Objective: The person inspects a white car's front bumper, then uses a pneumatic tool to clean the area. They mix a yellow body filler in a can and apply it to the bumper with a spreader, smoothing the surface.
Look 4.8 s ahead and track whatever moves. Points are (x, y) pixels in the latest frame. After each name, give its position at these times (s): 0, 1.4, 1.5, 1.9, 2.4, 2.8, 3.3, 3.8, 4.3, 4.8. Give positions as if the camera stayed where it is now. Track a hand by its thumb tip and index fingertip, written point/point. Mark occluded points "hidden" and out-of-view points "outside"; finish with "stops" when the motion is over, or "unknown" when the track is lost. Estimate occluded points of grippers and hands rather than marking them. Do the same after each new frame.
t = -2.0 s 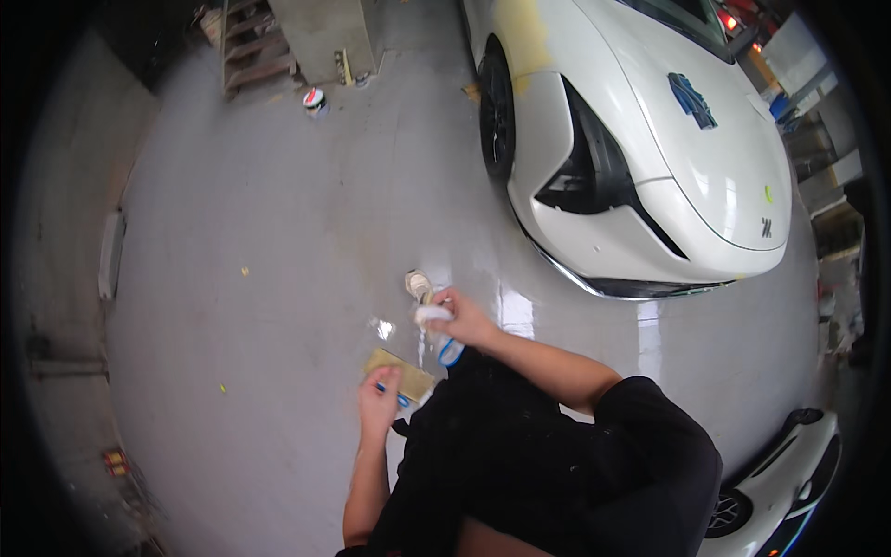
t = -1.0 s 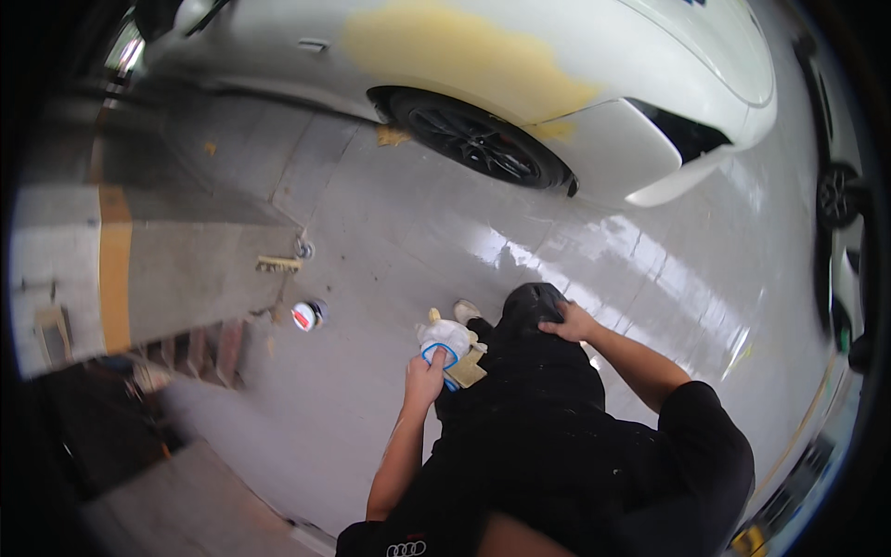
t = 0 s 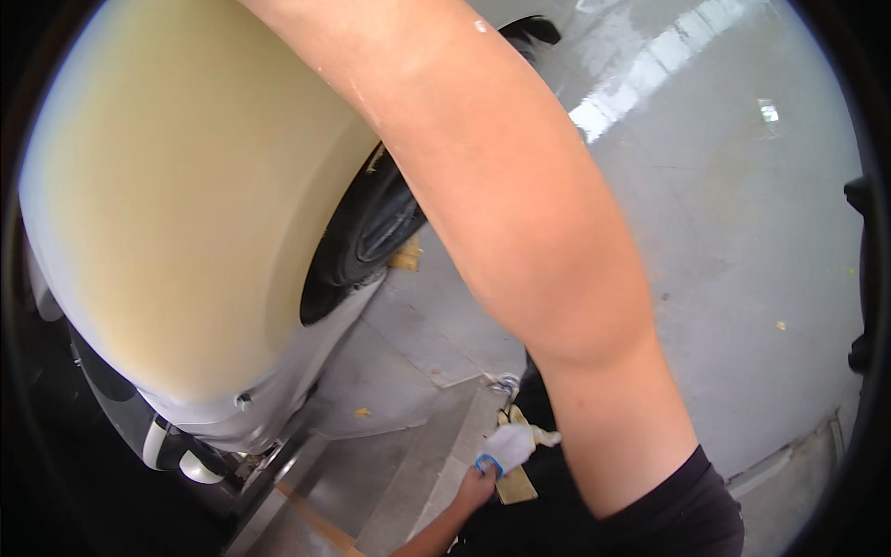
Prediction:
yellowish sandpaper sheet: (515, 483) (530, 463) (531, 462) (534, 462) (534, 458) (530, 452) (540, 444) (562, 442) (577, 451) (550, 462)
white work glove with blue cuff: (511, 444) (524, 426) (527, 426) (529, 424) (526, 421) (523, 417) (529, 406) (543, 406) (555, 417) (532, 429)
left hand: (494, 464)/(505, 469) (503, 436)/(493, 441) (503, 438)/(493, 443) (502, 441)/(489, 446) (508, 440)/(513, 452) (510, 435)/(514, 440) (519, 426)/(527, 433) (537, 425)/(545, 432) (565, 439)/(564, 431) (534, 452)/(538, 438)

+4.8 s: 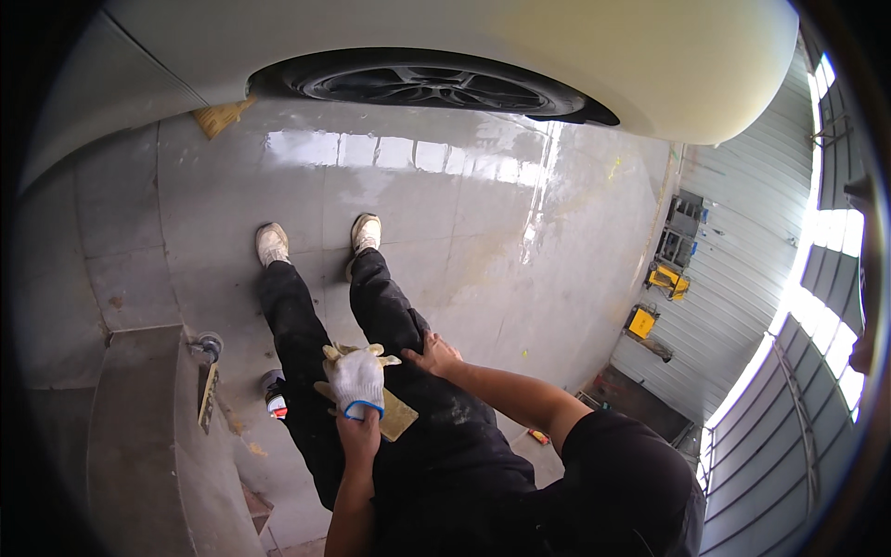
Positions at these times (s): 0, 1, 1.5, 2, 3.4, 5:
yellowish sandpaper sheet: (395, 416) (372, 421) (369, 415) (385, 375) (551, 290) (599, 326)
white work glove with blue cuff: (358, 380) (334, 381) (332, 375) (359, 345) (557, 266) (612, 304)
left hand: (369, 408)/(364, 393) (345, 406)/(340, 393) (343, 404)/(342, 387) (367, 354)/(356, 358) (563, 273)/(542, 274) (609, 318)/(592, 321)
right hand: (402, 352)/(427, 333) (394, 346)/(410, 346) (395, 349)/(409, 348) (424, 357)/(427, 359) (690, 443)/(697, 439) (657, 330)/(659, 322)

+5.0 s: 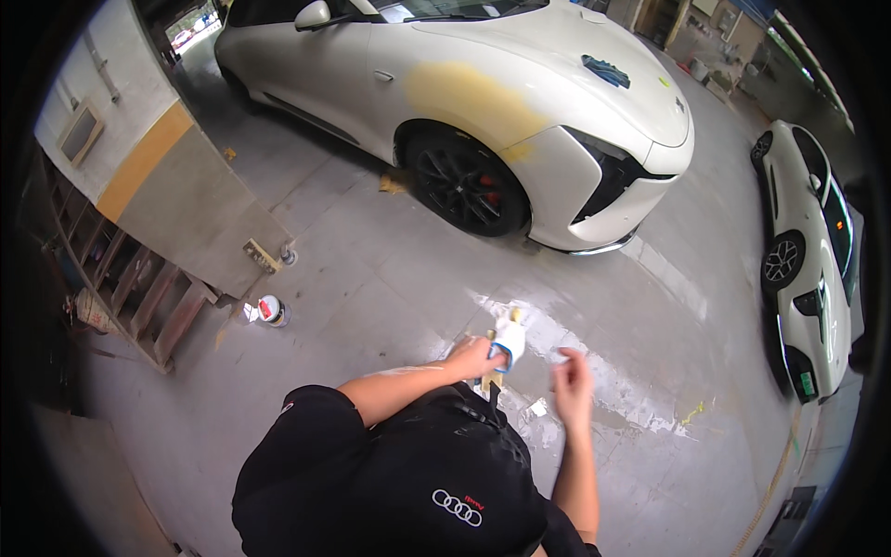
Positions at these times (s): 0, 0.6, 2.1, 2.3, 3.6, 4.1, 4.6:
yellowish sandpaper sheet: (490, 379) (472, 383) hidden hidden hidden hidden hidden
white work glove with blue cuff: (510, 338) (492, 334) (474, 343) (479, 345) (490, 341) (493, 347) (607, 317)
left hand: (500, 358)/(482, 359) (499, 347)/(495, 354) (480, 126)/(456, 144) (474, 122)/(452, 143) (520, 152)/(481, 155) (497, 219)/(479, 224) (615, 329)/(596, 330)
right hand: (555, 366)/(562, 353) (492, 358)/(501, 340) (480, 344)/(485, 353) (482, 346)/(489, 355) (483, 343)/(490, 350) (498, 350)/(501, 355) (602, 341)/(606, 336)

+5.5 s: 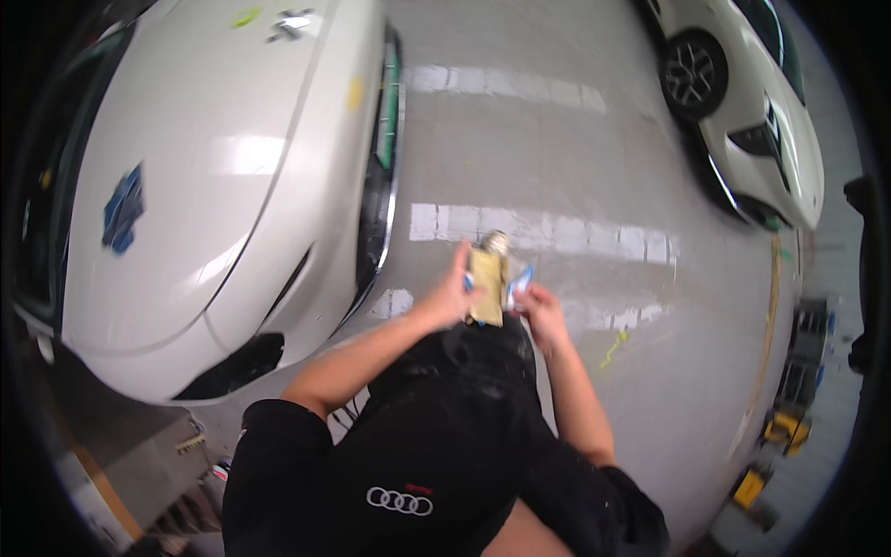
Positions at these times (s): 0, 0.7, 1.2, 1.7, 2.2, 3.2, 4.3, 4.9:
yellowish sandpaper sheet: (484, 287) (509, 48) outside outside outside outside outside outside
white work glove with blue cuff: (518, 285) (501, 23) outside outside outside hidden hidden hidden
left hand: (479, 286)/(467, 247) (502, 33)/(499, 46) outside outside outside outside outside outside
right hand: (518, 289)/(515, 294) (511, 23)/(511, 16) outside outside outside outside outside outside

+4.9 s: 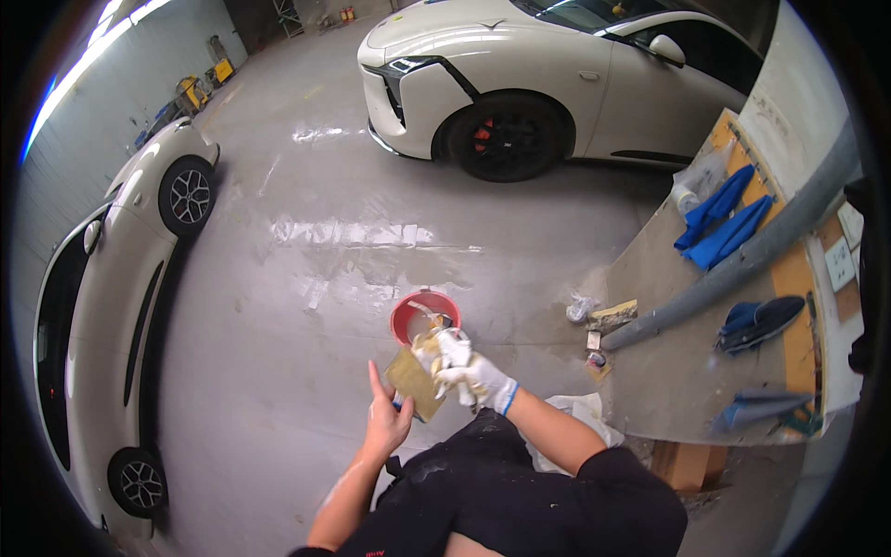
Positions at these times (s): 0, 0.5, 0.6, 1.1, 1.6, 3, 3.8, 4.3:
yellowish sandpaper sheet: (414, 383) (317, 486) (312, 493) (237, 509) (201, 548) hidden hidden hidden
metal air blow gun: (445, 341) (233, 493) (215, 492) (120, 499) outside hidden hidden hidden
left hand: (409, 399)/(378, 364) (336, 499)/(319, 483) (323, 503)/(304, 487) (227, 520)/(226, 516) outside/(200, 556) outside unknown
right hand: (443, 377)/(435, 361) (292, 473)/(296, 467) (278, 480)/(286, 475) (228, 518)/(224, 515) outside/(199, 555) unknown

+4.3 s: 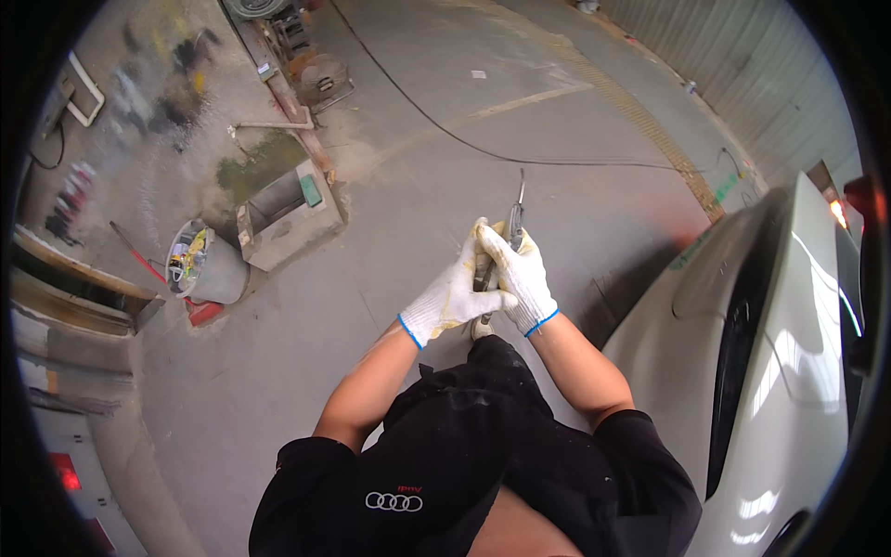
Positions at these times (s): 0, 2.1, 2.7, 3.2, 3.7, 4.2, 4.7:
yellowish sandpaper sheet: hidden (326, 47) (320, 350) outside outside outside outside
metal air blow gun: (512, 230) outside (189, 277) outside outside hidden hidden
orange air hose: hidden hidden (158, 218) outside outside hidden hidden
left hand: (503, 294)/(484, 219) (279, 29)/(262, 41) (216, 279)/(182, 305) outside outside outside outside
right hand: (486, 229)/(488, 236) outside (226, 309)/(204, 324) outside outside unknown

